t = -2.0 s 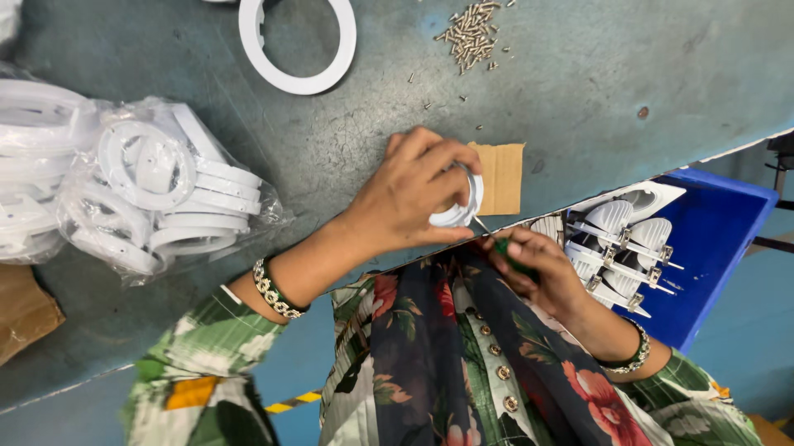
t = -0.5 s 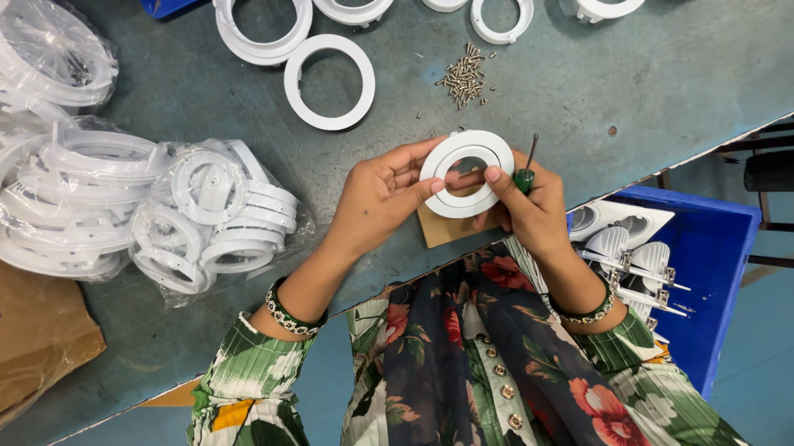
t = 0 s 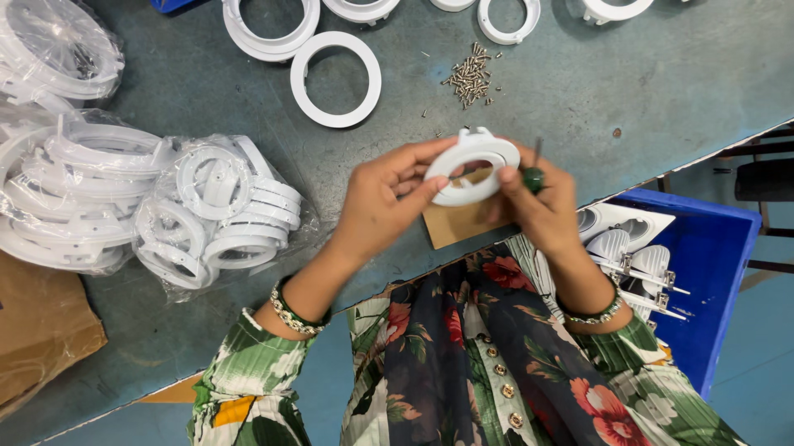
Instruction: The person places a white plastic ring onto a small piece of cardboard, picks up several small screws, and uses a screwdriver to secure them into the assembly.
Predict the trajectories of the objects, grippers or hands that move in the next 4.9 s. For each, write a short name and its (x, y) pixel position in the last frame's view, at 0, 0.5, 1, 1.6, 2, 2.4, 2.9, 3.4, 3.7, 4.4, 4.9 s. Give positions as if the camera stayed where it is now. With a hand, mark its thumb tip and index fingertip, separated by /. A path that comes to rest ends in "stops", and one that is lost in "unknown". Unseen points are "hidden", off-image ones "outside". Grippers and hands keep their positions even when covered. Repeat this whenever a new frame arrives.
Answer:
white plastic ring assembly: (471, 170) (479, 192) (471, 196) (469, 202) (468, 201) (464, 201) (461, 205) (459, 204) (457, 208) (448, 211) (445, 216)
green-handled screwdriver: (533, 176) (553, 248) (510, 257) (503, 257) (513, 255) (506, 262) (518, 254) (507, 264) (509, 267) (500, 277) (505, 260)
left hand: (445, 186)/(452, 141) (468, 221)/(475, 195) (518, 180)/(504, 168) (510, 177)/(502, 164) (508, 177)/(495, 164) (503, 176)/(493, 170) (499, 177)/(491, 164) (494, 179)/(485, 174) (493, 183)/(483, 176) (486, 192)/(475, 179) (483, 189)/(472, 180)
right hand: (506, 165)/(495, 144) (546, 257)/(543, 231) (503, 264)/(507, 245) (497, 266)/(504, 243) (505, 258)/(515, 241) (510, 264)/(500, 258) (519, 262)/(515, 251) (515, 259)/(496, 275) (515, 255)/(497, 277) (510, 271)/(490, 287) (497, 262)/(508, 250)

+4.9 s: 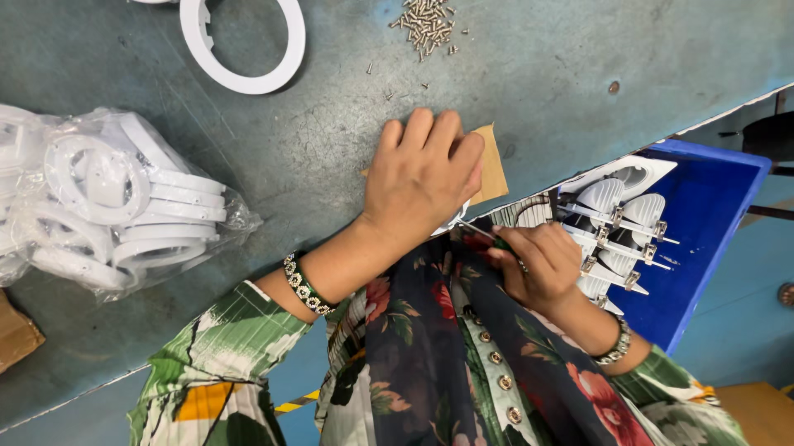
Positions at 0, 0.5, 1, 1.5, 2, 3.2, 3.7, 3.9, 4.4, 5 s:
white plastic ring assembly: (431, 196) (430, 186) (426, 188) (423, 188) (434, 195) (415, 175) (416, 161) (413, 165) (409, 178) (427, 185)
green-handled screwdriver: (499, 242) (489, 245) (494, 238) (486, 245) (507, 249) (494, 226) (484, 208) (475, 209) (505, 208) (501, 193)
left hand: (478, 161)/(463, 153) (469, 160)/(458, 148) (469, 144)/(453, 142) (463, 158)/(452, 151) (478, 166)/(466, 154) (468, 140)/(454, 128) (471, 126)/(454, 123) (467, 126)/(450, 126) (443, 119)/(424, 106) (432, 198)/(444, 165)
right hand: (490, 243)/(503, 231) (502, 240)/(483, 251) (486, 248)/(492, 226) (496, 239)/(479, 254) (496, 251)/(499, 235) (492, 235)/(500, 219) (486, 214)/(481, 201) (484, 200)/(465, 212) (516, 206)/(491, 199) (506, 206)/(501, 192)

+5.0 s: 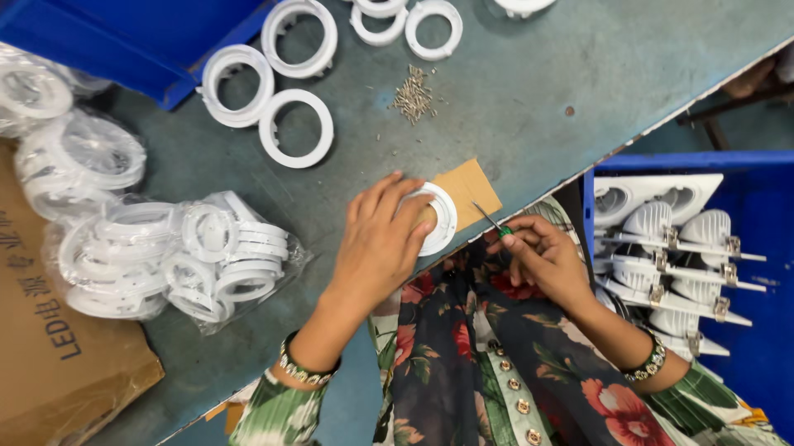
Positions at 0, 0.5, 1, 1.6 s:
green-handled screwdriver: (505, 232) (491, 250) (498, 250) (500, 274)
left hand: (425, 228)/(429, 203) (454, 193)/(443, 184) (453, 202)/(441, 199) (454, 207)/(441, 203)
right hand: (511, 240)/(506, 231) (490, 258)/(493, 245) (493, 258)/(506, 243) (503, 265)/(497, 279)

